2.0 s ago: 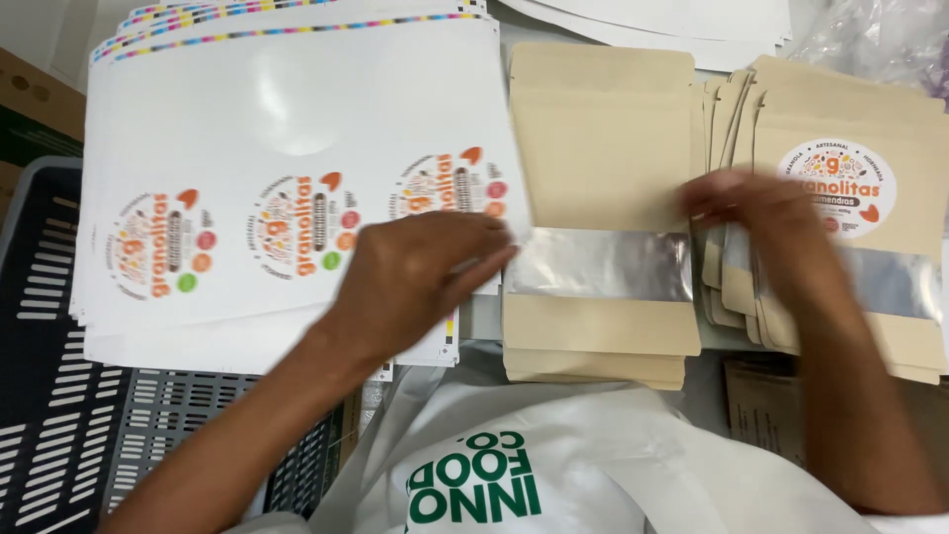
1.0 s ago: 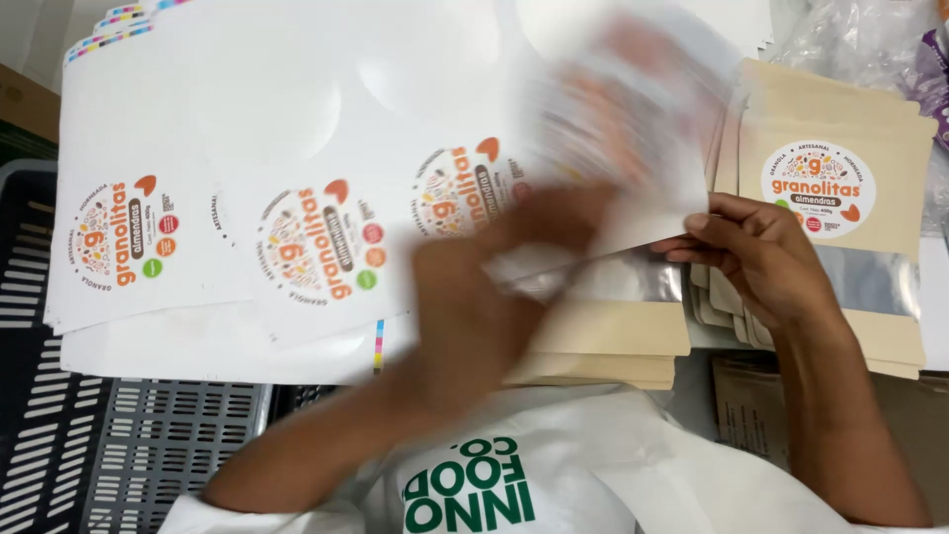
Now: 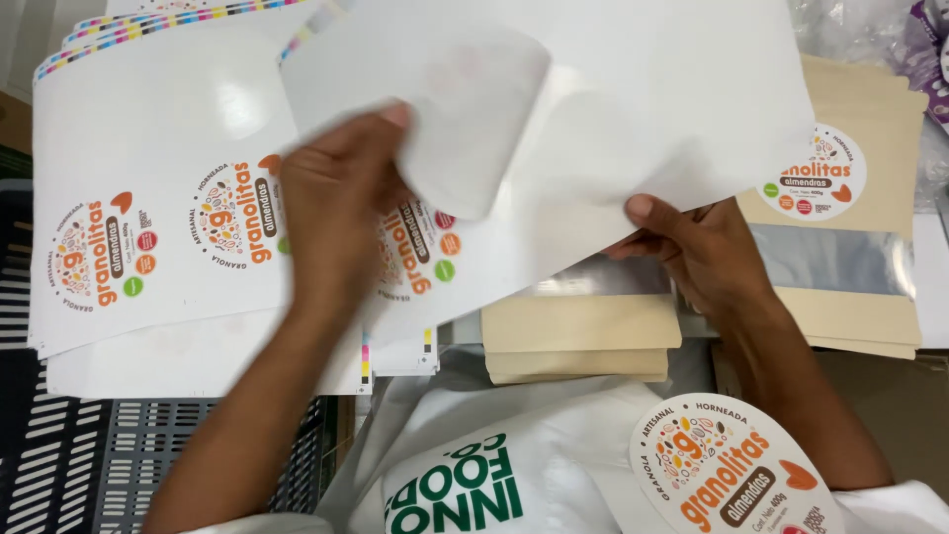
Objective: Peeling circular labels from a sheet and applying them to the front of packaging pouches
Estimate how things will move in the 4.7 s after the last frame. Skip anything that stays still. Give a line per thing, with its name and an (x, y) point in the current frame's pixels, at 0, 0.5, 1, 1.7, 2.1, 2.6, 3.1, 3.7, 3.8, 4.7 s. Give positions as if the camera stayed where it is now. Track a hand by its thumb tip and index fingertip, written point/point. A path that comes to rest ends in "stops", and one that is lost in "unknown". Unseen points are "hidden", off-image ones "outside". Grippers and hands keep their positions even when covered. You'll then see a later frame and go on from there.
white label backing sheet: (549, 126) (569, 138) (597, 59) (617, 26) stops
round granolitas label: (472, 122) (530, 483) (530, 483) (530, 483) (530, 483) (530, 483) (530, 483) (530, 483) (530, 483) (516, 444)
round granolitas label: (403, 249) (464, 223) (513, 114) (516, 54) (584, 127) (567, 153) (555, 167) (559, 164) (558, 160) (787, 146)
kraft pouch with window: (578, 297) (578, 297) (578, 297) (578, 297) (578, 297) (578, 297) (570, 200) (572, 196) (570, 195) (793, 187)
left hand: (412, 125)/(421, 120) (499, 270)/(483, 216) (516, 148)/(525, 129) (465, 83)/(457, 20) (530, 143)/(493, 120) (517, 162)/(493, 173) (512, 119)/(508, 68) (505, 121)/(503, 75) (505, 101)/(509, 68) (511, 333)/(521, 324)
right hand: (634, 203)/(629, 180) (643, 213)/(618, 208) (556, 153)/(550, 154) outside/(579, 52) (636, 131)/(645, 139) (610, 150)/(626, 161) (556, 180)/(553, 129) (522, 246)/(506, 181) (555, 257)/(548, 184) (588, 358)/(574, 417)

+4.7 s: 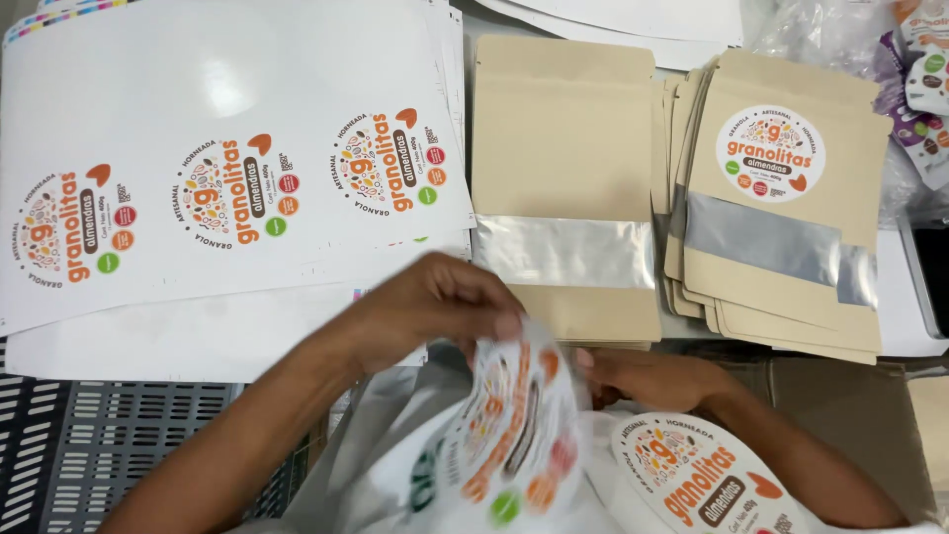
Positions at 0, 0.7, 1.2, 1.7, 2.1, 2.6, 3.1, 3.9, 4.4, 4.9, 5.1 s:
round granolitas label: (700, 482) (700, 482) (700, 482) (700, 482) (700, 482) (700, 482) (711, 478) (609, 198) (584, 139) (567, 154) (567, 155)
round granolitas label: (512, 430) (601, 131) (573, 152) (562, 159) (558, 159) (565, 152) (796, 156) stops
kraft pouch with window: (565, 190) (565, 190) (565, 190) (573, 193) (570, 191) (574, 187) (791, 195) (801, 193) stops
left hand: (510, 321)/(518, 313) (552, 152)/(511, 164) (523, 154)/(500, 163) (511, 110)/(504, 55) (511, 107)/(499, 57) (521, 28)/(517, 39) (740, 421)/(679, 429) (636, 177)/(669, 72) (532, 144)/(498, 157) (522, 159)/(494, 161) (517, 138)/(500, 94)
right hand: (580, 351)/(563, 410) (630, 155)/(631, 143) (596, 172)/(612, 174) (580, 179)/(593, 122) (568, 222)/(576, 157) (624, 230)/(650, 174) (843, 220)/(844, 214) (625, 205)/(631, 201) (606, 164)/(638, 184) (594, 173)/(628, 176) (594, 176)/(630, 131)

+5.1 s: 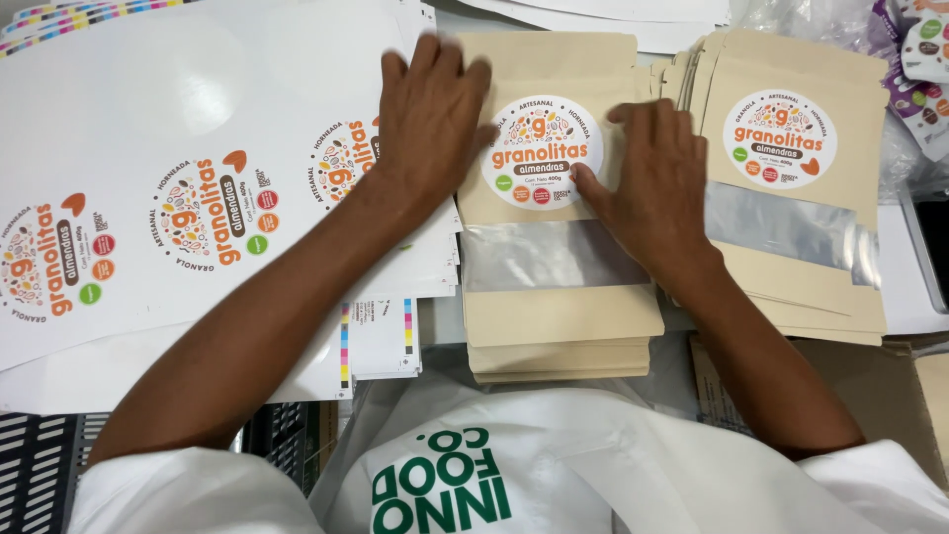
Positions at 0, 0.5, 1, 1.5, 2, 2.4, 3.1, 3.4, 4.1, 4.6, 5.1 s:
white label backing sheet: (215, 166) (215, 166) (215, 166) (211, 171) (313, 175) (339, 178) (424, 166) (444, 151) (495, 111) (534, 122) (660, 26)
round granolitas label: (541, 153) (539, 155) (536, 154) (804, 133) (774, 163) stops
round granolitas label: (359, 168) (359, 168) (359, 168) (359, 168) (471, 184) (503, 189) (674, 455) (680, 459) stops
round granolitas label: (214, 211) (214, 211) (214, 211) (214, 211) (214, 211) (214, 211) (214, 211) (466, 203) (410, 129) (516, 461) (516, 461)
round granolitas label: hidden hidden hidden hidden (162, 262) (162, 262) (162, 262) (162, 262) (162, 262) (443, 204) (515, 60)
kraft pouch with window: (555, 190) (557, 188) (556, 192) (807, 175) (788, 193) stops
left hand: (496, 137)/(474, 93) (491, 109)/(483, 60) (480, 75)/(486, 55) (463, 240)/(439, 169) (573, 243)/(556, 229) (557, 233)/(547, 208) (651, 504)/(661, 477) (521, 248)/(500, 206) (358, 168)/(372, 162) (478, 242)/(457, 214) (519, 115)/(530, 100)
right hand: (576, 171)/(608, 124) (559, 228)/(558, 159) (581, 243)/(602, 166) (865, 174)/(844, 177) (568, 197)/(528, 212) (567, 219)/(551, 213) (655, 202)/(642, 198) (555, 228)/(542, 229) (634, 194)/(625, 186) (558, 210)/(556, 180) (559, 115)/(560, 122)

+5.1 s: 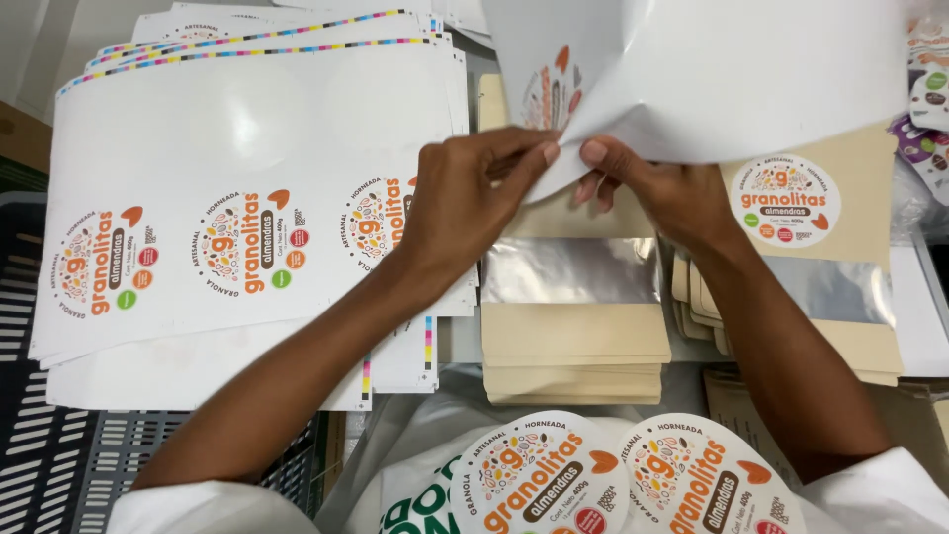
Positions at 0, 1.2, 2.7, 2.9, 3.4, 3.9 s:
white label backing sheet: (682, 74) (598, 36) stops
round granolitas label: (540, 481) (540, 481) (540, 481) (540, 481) (540, 481) (523, 429)
round granolitas label: (552, 101) (588, 128) (557, 177) (558, 180) (781, 115) (787, 171)
kraft pouch with window: (571, 230) (571, 230) (573, 216) (572, 214) (785, 164) (794, 208)
left hand: (548, 148)/(558, 134) (535, 164)/(505, 144) (499, 140)/(494, 85) (498, 141)/(493, 94) (525, 223)/(542, 222) (514, 334)/(524, 326)
right hand: (583, 149)/(583, 155) (611, 146)/(611, 146) (553, 234)/(564, 171) (513, 252)/(510, 183) (841, 180)/(857, 174) (580, 399)/(610, 464)

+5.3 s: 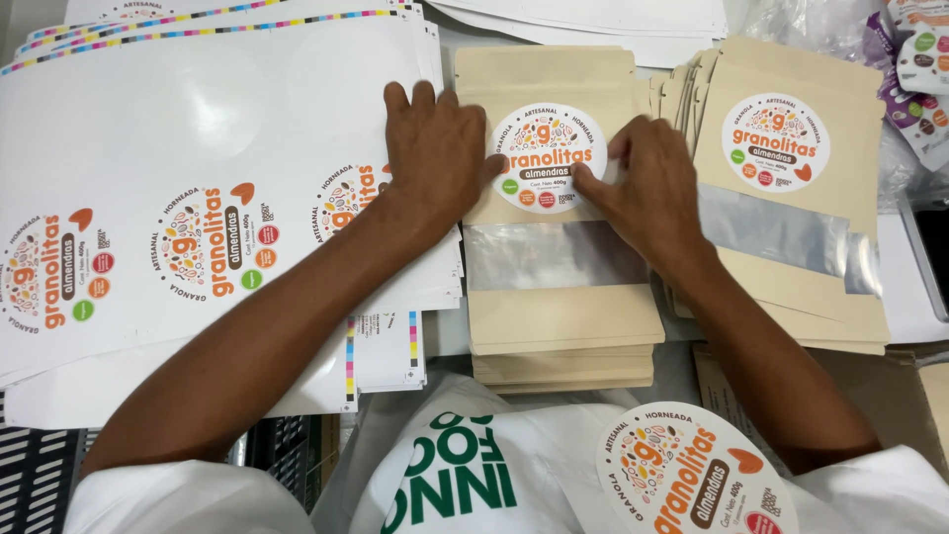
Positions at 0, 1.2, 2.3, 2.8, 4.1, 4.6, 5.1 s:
round granolitas label: (690, 475) (690, 475) (578, 219) (564, 139) (543, 170) (569, 163) (810, 159)
round granolitas label: (546, 159) (614, 124) (787, 137) (787, 137) (787, 137) (787, 137) hidden
kraft pouch with window: (556, 197) (616, 160) (792, 176) (792, 176) (792, 176) (792, 176) hidden
kraft pouch with window: hidden hidden (557, 203) (557, 203) (555, 201) (576, 199) (807, 193)
left hand: (506, 159)/(468, 133) (516, 67)/(492, 5) (608, 148)/(621, 123) (510, 178)/(491, 186) (483, 115)/(464, 71) (500, 71)/(476, 57) (442, 306)/(424, 253)
right hand: (581, 170)/(621, 157) (713, 172)/(723, 177) (623, 197)/(624, 196) (592, 167)/(614, 173) (561, 259)/(566, 186) (650, 187)/(670, 185) (880, 165)/(866, 164)

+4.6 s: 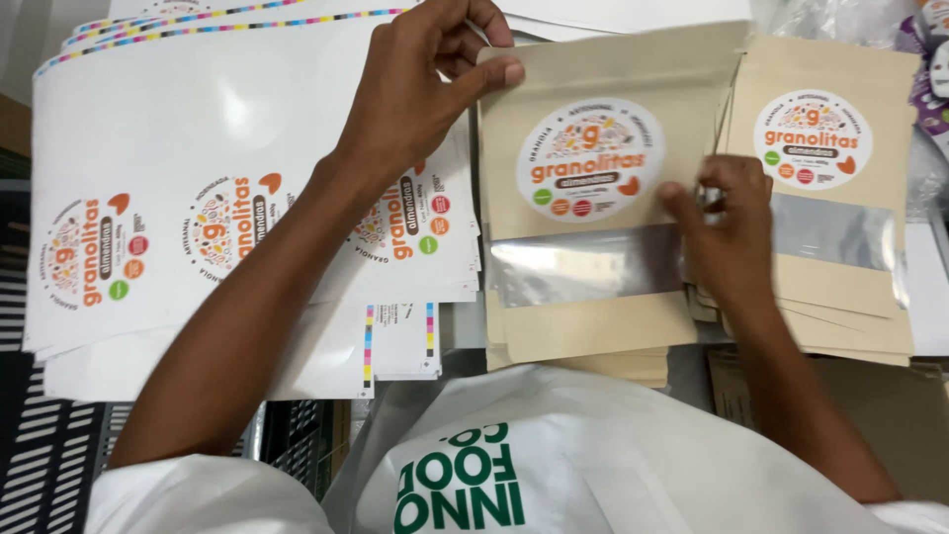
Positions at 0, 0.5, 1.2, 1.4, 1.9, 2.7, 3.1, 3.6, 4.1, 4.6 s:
white label backing sheet: (249, 178) (254, 179) (361, 186) (380, 186) (463, 170) (478, 160) (519, 144) (550, 143) (550, 101) (735, 56)
round granolitas label: (590, 160) (837, 164) stops
round granolitas label: (95, 251) (95, 251) (95, 251) (95, 251) (95, 251) (95, 251) (95, 251) (444, 222) (472, 187) (545, 87)
kraft pouch with window: (596, 196) (833, 199) stops
left hand: (524, 69)/(501, 54) (458, 299)/(443, 246) (536, 261)/(541, 235) (521, 207)/(520, 206) (687, 523)/(694, 437) (509, 239)/(511, 220) (362, 126)/(377, 130) (467, 272)/(457, 225) (500, 217)/(502, 202) (538, 137)/(551, 131)
right hand: (670, 188)/(690, 186) (912, 171)/(897, 170) (566, 249)/(551, 244) (593, 236)/(574, 229) (696, 199)/(683, 206) (536, 237)/(519, 217) (608, 228)/(610, 189) (675, 204)/(653, 194) (538, 209)/(537, 233) (577, 147)/(568, 158)

